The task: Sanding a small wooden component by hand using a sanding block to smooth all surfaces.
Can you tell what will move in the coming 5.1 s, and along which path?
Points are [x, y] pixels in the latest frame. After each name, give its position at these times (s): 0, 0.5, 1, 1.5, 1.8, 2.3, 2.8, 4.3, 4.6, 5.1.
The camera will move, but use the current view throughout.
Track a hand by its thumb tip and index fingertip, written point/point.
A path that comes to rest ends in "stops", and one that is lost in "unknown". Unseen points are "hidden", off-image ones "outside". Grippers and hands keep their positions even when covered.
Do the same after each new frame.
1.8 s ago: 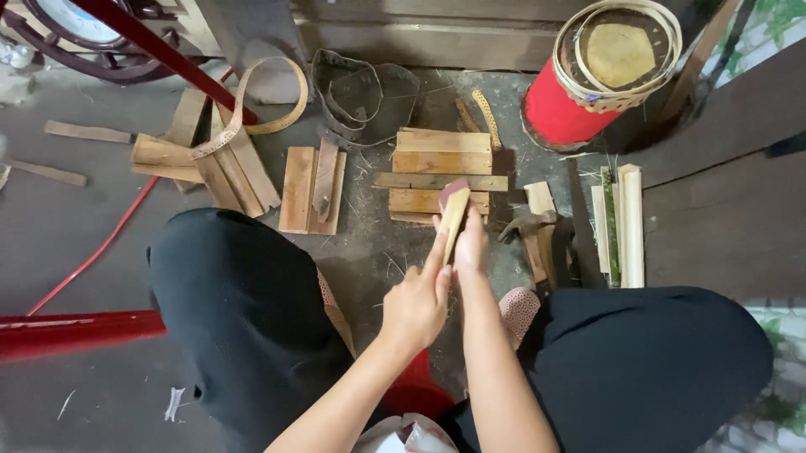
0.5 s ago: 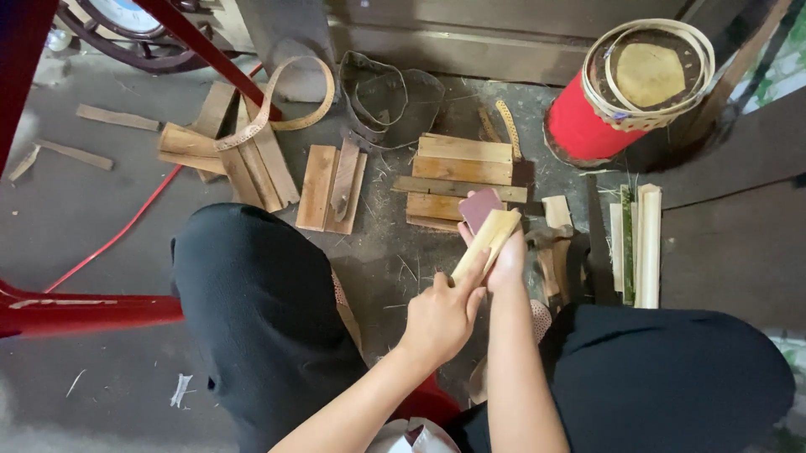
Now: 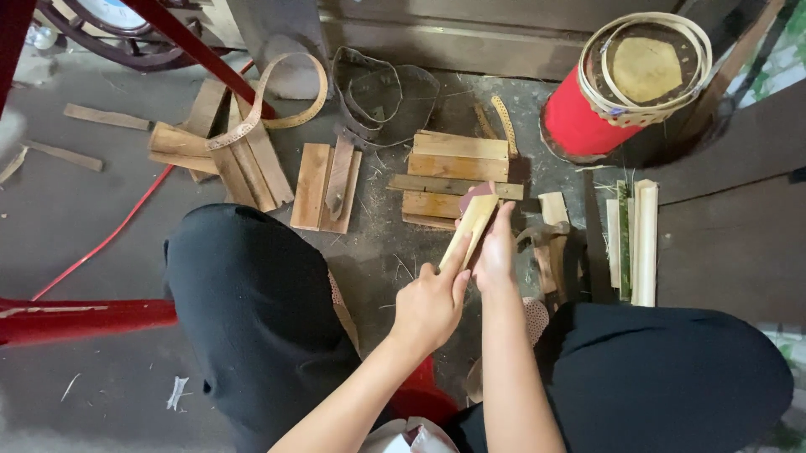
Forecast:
small light wooden slat: [470, 233] [477, 240] [463, 232] [478, 247] [475, 243] [462, 228] [475, 241] [471, 232] [479, 251] [459, 244]
maroon sandpaper piece: [475, 199] [493, 195] [484, 196] [492, 201] [492, 195] [483, 196] hidden [486, 206] [479, 223] [464, 230]
left hand: [465, 277]/[468, 236] [469, 286]/[471, 247] [456, 276]/[457, 239] [471, 291]/[473, 253] [467, 288]/[470, 250] [457, 272]/[454, 237] [473, 281]/[473, 243] [458, 266]/[467, 244] [468, 280]/[477, 249] [454, 274]/[460, 244]
right hand: [515, 193]/[483, 190] [518, 201]/[502, 179] [508, 198]/[488, 174] [518, 181]/[495, 182] [503, 194]/[476, 207] [483, 212]/[487, 187] [493, 226]/[486, 225] [499, 209]/[476, 214] [511, 220]/[488, 218] [486, 218]/[467, 234]

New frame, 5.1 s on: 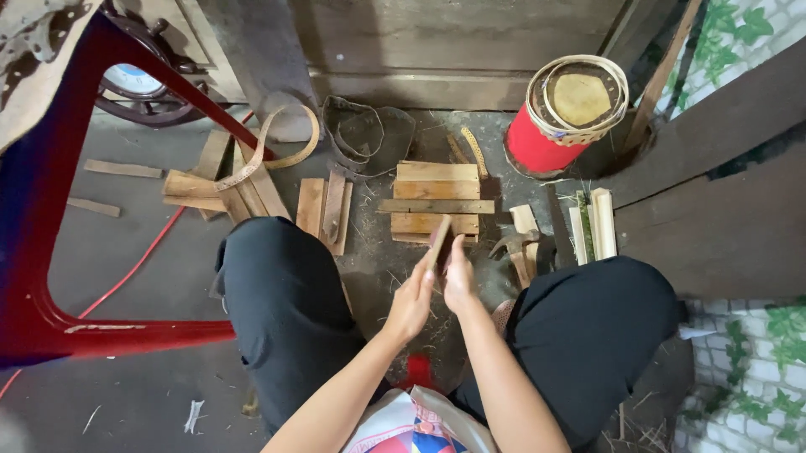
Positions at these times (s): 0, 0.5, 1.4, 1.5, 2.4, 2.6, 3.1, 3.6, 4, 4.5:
small light wooden slat: [436, 248] [444, 240] [444, 241] [443, 239] [447, 242] [452, 243] [450, 239] [456, 247] [445, 244] [448, 246]
maroon sandpaper piece: [442, 239] [445, 229] [444, 225] [443, 223] [448, 221] [452, 217] [445, 221] [450, 220] [440, 222] [440, 223]
left hand: [433, 272]/[438, 248] [438, 267]/[441, 250] [438, 271]/[437, 247] [439, 271]/[436, 246] [439, 272]/[437, 248] [442, 275]/[441, 249] [441, 271]/[438, 244] [450, 281]/[446, 250] [444, 268]/[445, 252] [442, 275]/[438, 250]
right hand: [457, 227]/[446, 243] [468, 224]/[451, 235] [475, 220]/[455, 221] [475, 216]/[452, 216] [477, 221]/[454, 221] [481, 218]/[462, 216] [475, 217]/[452, 216] [472, 207]/[461, 206] [475, 214]/[458, 201] [476, 216]/[459, 202]

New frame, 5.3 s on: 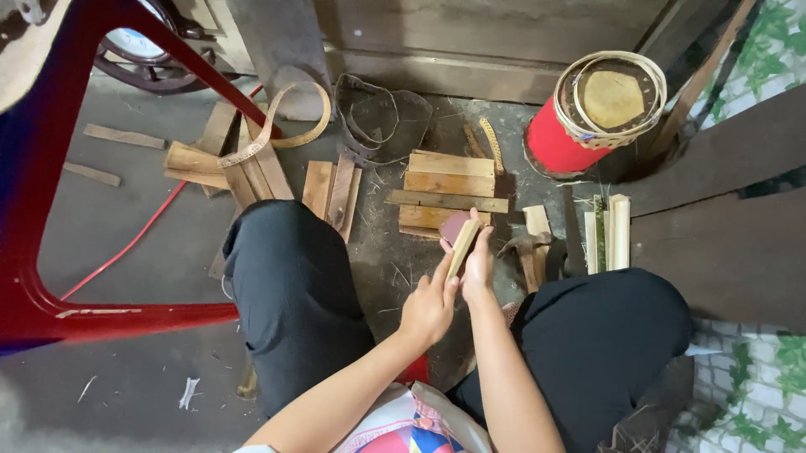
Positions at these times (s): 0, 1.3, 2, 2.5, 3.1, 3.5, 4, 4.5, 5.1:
maroon sandpaper piece: [453, 228] [452, 220] [460, 220] [470, 220] [477, 220] [469, 226] [467, 222] [468, 218] [469, 214]
right hand: [491, 227]/[476, 208] [479, 235]/[461, 227] [484, 236]/[466, 225] [482, 232]/[470, 230] [481, 232]/[478, 220] [470, 240]/[463, 230] [472, 219]/[463, 214] [463, 235]/[458, 226] [477, 230]/[467, 237]

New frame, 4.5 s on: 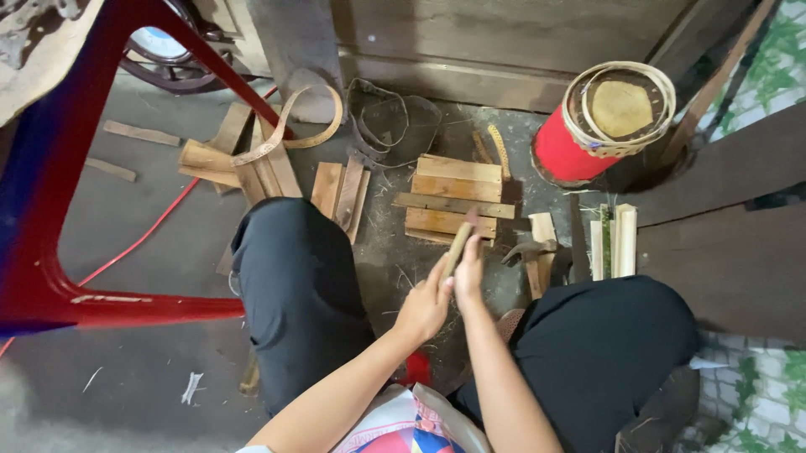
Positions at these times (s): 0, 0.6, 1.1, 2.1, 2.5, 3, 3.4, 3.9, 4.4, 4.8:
small light wooden slat: [455, 253] [459, 253] [449, 244] [456, 254] [455, 256] [458, 255] [455, 257] [445, 257] [451, 270] [448, 271]
right hand: [468, 236]/[463, 228] [482, 233]/[471, 240] [463, 226]/[459, 240] [477, 231]/[486, 210] [475, 232]/[478, 210] [487, 232]/[481, 213] [472, 231]/[474, 209] [459, 239]/[463, 215] [476, 234]/[480, 211] [471, 242]/[471, 218]

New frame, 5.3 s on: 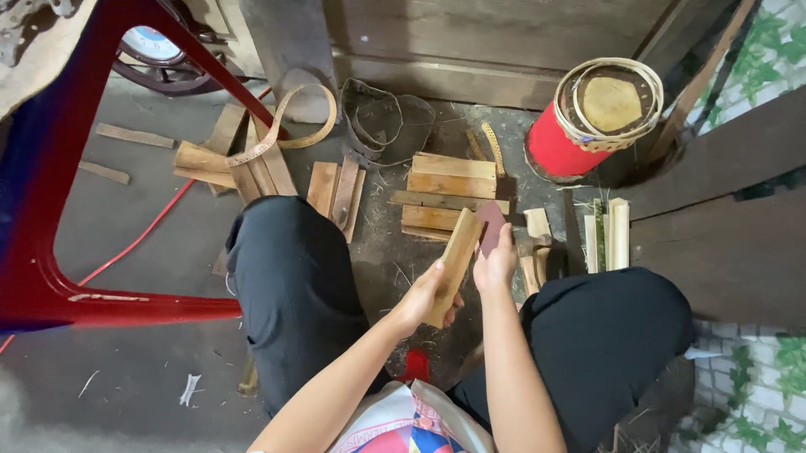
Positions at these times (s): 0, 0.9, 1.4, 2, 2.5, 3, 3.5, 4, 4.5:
small light wooden slat: [453, 267] [453, 263] [459, 262] [460, 249] [463, 243] [477, 254] [458, 242] [461, 253] [450, 255]
maroon sandpaper piece: [490, 225] [487, 225] [485, 222] [491, 218] [492, 224] [494, 211] [494, 215] [484, 218] [469, 226]
left hand: [440, 262]/[453, 258] [441, 261]/[451, 255] [450, 271]/[456, 261] [454, 266]/[460, 253] [448, 272]/[455, 242] [458, 285]/[464, 254] [446, 271]/[448, 240] [453, 280]/[455, 257] [448, 277]/[447, 265]
right hand: [509, 220]/[502, 223] [506, 218]/[498, 220] [501, 216]/[497, 224] [506, 219]/[507, 233] [506, 212]/[503, 219] [515, 215]/[511, 222] [507, 216]/[506, 218] [493, 217]/[486, 206] [477, 231]/[469, 215]

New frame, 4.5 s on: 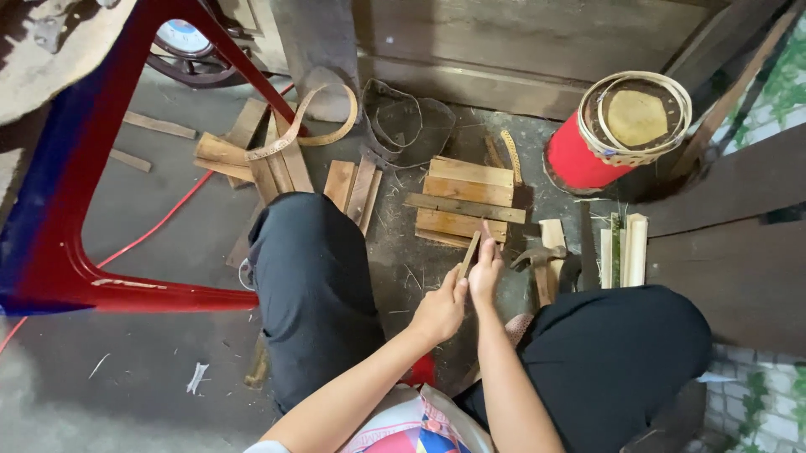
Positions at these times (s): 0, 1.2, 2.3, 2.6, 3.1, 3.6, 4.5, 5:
small light wooden slat: [467, 260] [477, 248] [473, 265] [472, 282] [477, 305] [471, 308] [474, 288] [480, 289]
left hand: [464, 282]/[463, 270] [473, 275]/[472, 253] [470, 290]/[468, 271] [474, 308]/[470, 284] [481, 338]/[473, 306] [478, 342]/[467, 307] [474, 323]/[468, 285] [480, 323]/[475, 287]
right hand: [494, 237]/[487, 221] [497, 237]/[496, 216] [492, 239]/[487, 235] [486, 238]/[482, 237] [499, 244]/[485, 249] [494, 249]/[479, 257] [513, 233]/[501, 243] [520, 238]/[506, 241]

